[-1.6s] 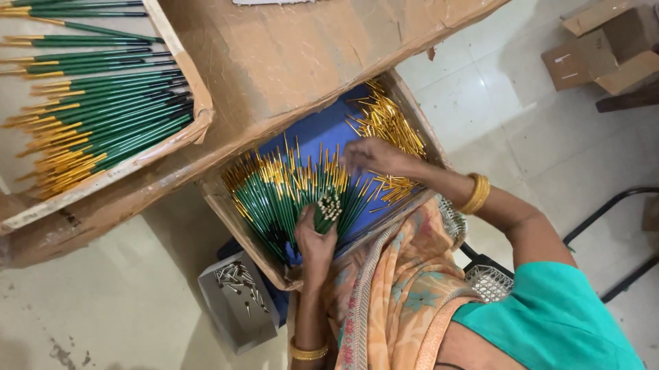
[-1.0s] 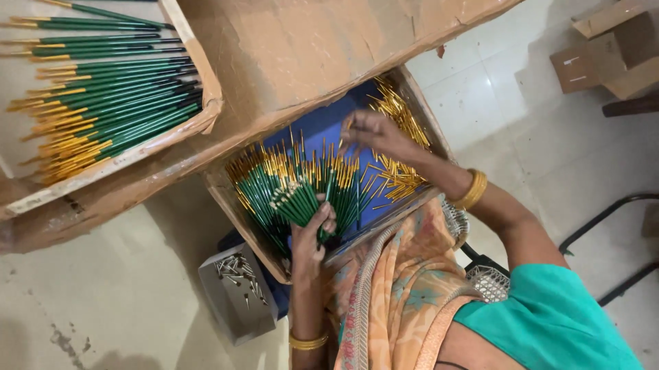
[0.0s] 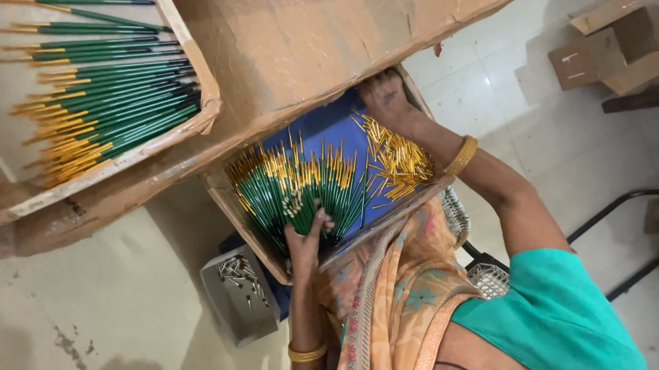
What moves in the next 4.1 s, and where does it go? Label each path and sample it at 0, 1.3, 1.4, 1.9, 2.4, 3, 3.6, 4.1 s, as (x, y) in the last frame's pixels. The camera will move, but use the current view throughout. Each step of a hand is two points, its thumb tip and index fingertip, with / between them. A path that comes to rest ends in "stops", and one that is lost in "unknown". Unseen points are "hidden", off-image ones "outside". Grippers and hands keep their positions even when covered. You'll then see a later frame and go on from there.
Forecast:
bundle of green paintbrush handles: (302, 214) (302, 214) (300, 207) (308, 202) (311, 214) (305, 199) (320, 213) (298, 205)
left hand: (322, 212)/(319, 205) (320, 214)/(303, 208) (320, 208)/(305, 202) (334, 202)/(332, 194) (330, 216)/(327, 212) (328, 199)/(327, 192) (331, 213)/(323, 208) (322, 202)/(320, 197)
right hand: (363, 99)/(360, 77) (358, 87)/(346, 67) (361, 96)/(350, 78) (349, 147)/(350, 150) (362, 114)/(369, 116) (346, 142)/(344, 144) (362, 133)/(355, 132) (369, 92)/(361, 76)

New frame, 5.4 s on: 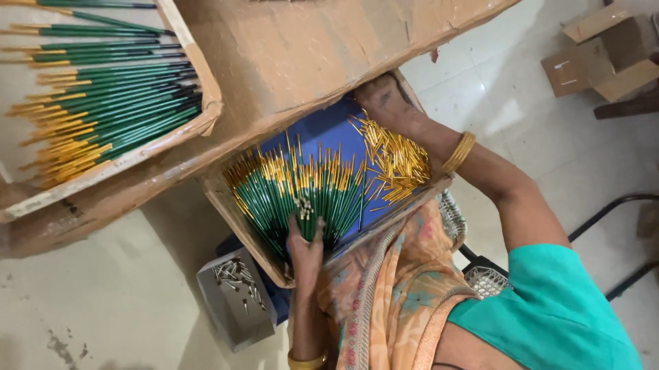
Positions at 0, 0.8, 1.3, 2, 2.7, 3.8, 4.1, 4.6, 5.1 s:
bundle of green paintbrush handles: (306, 218) (305, 212) (299, 225) (306, 203) (298, 212) (300, 215) (302, 206) (329, 215) (303, 214)
left hand: (322, 218)/(301, 210) (332, 209)/(332, 202) (318, 223)/(317, 216) (334, 203)/(333, 196) (318, 210)/(306, 209) (321, 213)/(310, 207) (326, 206)/(327, 196) (333, 214)/(328, 202) (320, 213)/(316, 204)
right hand: (365, 100)/(360, 90) (341, 165)/(342, 167) (361, 106)/(362, 101) (343, 158)/(344, 161) (359, 106)/(358, 91) (351, 109)/(344, 96) (338, 149)/(338, 152) (345, 159)/(345, 160) (361, 106)/(357, 92)

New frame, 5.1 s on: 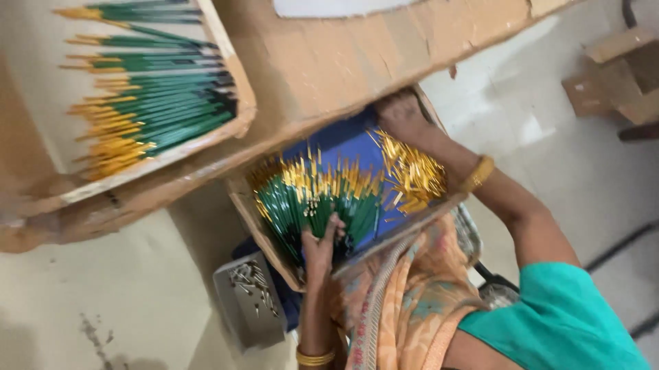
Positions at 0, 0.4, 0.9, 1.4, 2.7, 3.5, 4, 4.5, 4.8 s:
bundle of green paintbrush handles: (319, 217) (323, 202) (333, 207) (318, 212) (325, 217) (325, 206) (326, 219) (327, 199) (329, 199)
left hand: (335, 217)/(332, 209) (346, 202)/(347, 193) (353, 205)/(349, 199) (328, 219)/(325, 218) (341, 219)/(338, 210) (353, 208)/(353, 199) (341, 225)/(335, 215) (349, 201)/(347, 192) (352, 200)/(355, 191)
right hand: (379, 118)/(375, 105) (363, 155)/(363, 158) (362, 166)/(362, 170) (382, 106)/(383, 103) (386, 127)/(385, 122) (365, 165)/(366, 168) (377, 139)/(383, 136) (372, 147)/(371, 150) (376, 149)/(375, 152)

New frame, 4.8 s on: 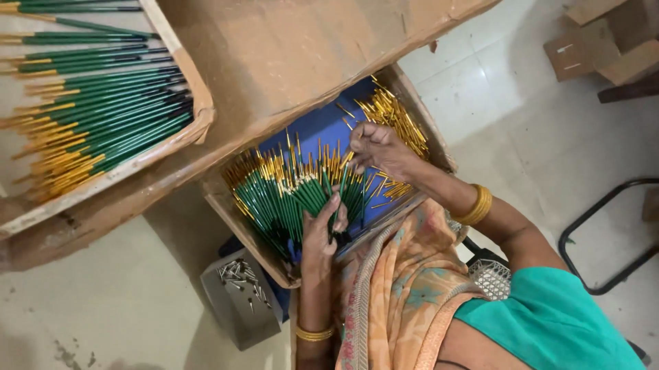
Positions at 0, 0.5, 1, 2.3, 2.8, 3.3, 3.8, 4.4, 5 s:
bundle of green paintbrush handles: (311, 197) (320, 203) (305, 213) (295, 212) (305, 216) (297, 204) (304, 205) (290, 221) (296, 209)
left hand: (336, 197)/(338, 187) (344, 199)/(343, 190) (324, 213)/(321, 203) (319, 213)/(315, 202) (321, 219)/(319, 209) (322, 205)/(321, 194) (326, 208)/(328, 199) (306, 223)/(306, 214) (320, 211)/(322, 204)
right hand: (356, 142)/(355, 145) (351, 157)/(353, 158) (343, 142)/(332, 135) (487, 60)/(488, 62) (351, 119)/(360, 111) (334, 143)/(332, 145) (342, 162)/(340, 164) (351, 135)/(340, 129) (335, 156)/(335, 161)

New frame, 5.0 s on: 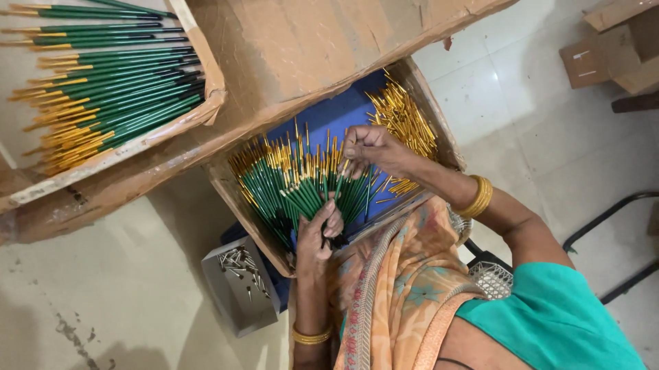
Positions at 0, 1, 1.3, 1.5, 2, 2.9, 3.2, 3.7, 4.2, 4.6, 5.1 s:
bundle of green paintbrush handles: (307, 199) (318, 201) (303, 198) (308, 199) (314, 203) (310, 196) (326, 203) (308, 208) (301, 200) (301, 193) (326, 198)
left hand: (330, 203)/(333, 196) (322, 212)/(316, 202) (326, 198)/(323, 186) (330, 201)/(331, 189) (339, 201)/(339, 191) (333, 199)/(336, 188) (342, 201)/(339, 191) (323, 215)/(322, 204) (323, 201)/(319, 190) (323, 197)/(324, 187) (333, 201)/(333, 198)
right hand: (349, 148)/(349, 153) (372, 83)/(367, 65) (350, 118)/(350, 116) (346, 145)/(345, 148) (346, 162)/(347, 165) (351, 143)/(350, 146) (348, 155)/(350, 158) (374, 108)/(372, 99) (357, 102)/(363, 105) (337, 136)/(340, 138) (343, 157)/(342, 158)

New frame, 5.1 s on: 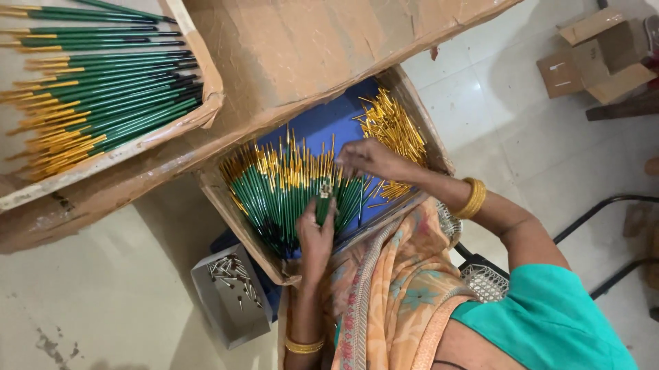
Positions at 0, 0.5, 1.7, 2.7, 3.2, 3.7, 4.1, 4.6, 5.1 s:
bundle of green paintbrush handles: (323, 201) (299, 201) (301, 201) (295, 209) (307, 201) (304, 216) (304, 203) (309, 203) (305, 218)
left hand: (330, 204)/(330, 201) (324, 202)/(323, 190) (326, 203)/(325, 191) (313, 209)/(311, 196) (331, 202)/(331, 192) (315, 221)/(314, 210) (326, 204)/(326, 192) (332, 205)/(335, 197) (315, 210)/(316, 200)
right hand: (341, 160)/(340, 162) (345, 131)/(345, 129) (344, 137)/(342, 140) (354, 102)/(343, 84) (339, 158)/(340, 160) (377, 100)/(378, 96) (341, 142)/(339, 143) (342, 162)/(343, 165) (366, 89)/(366, 35)

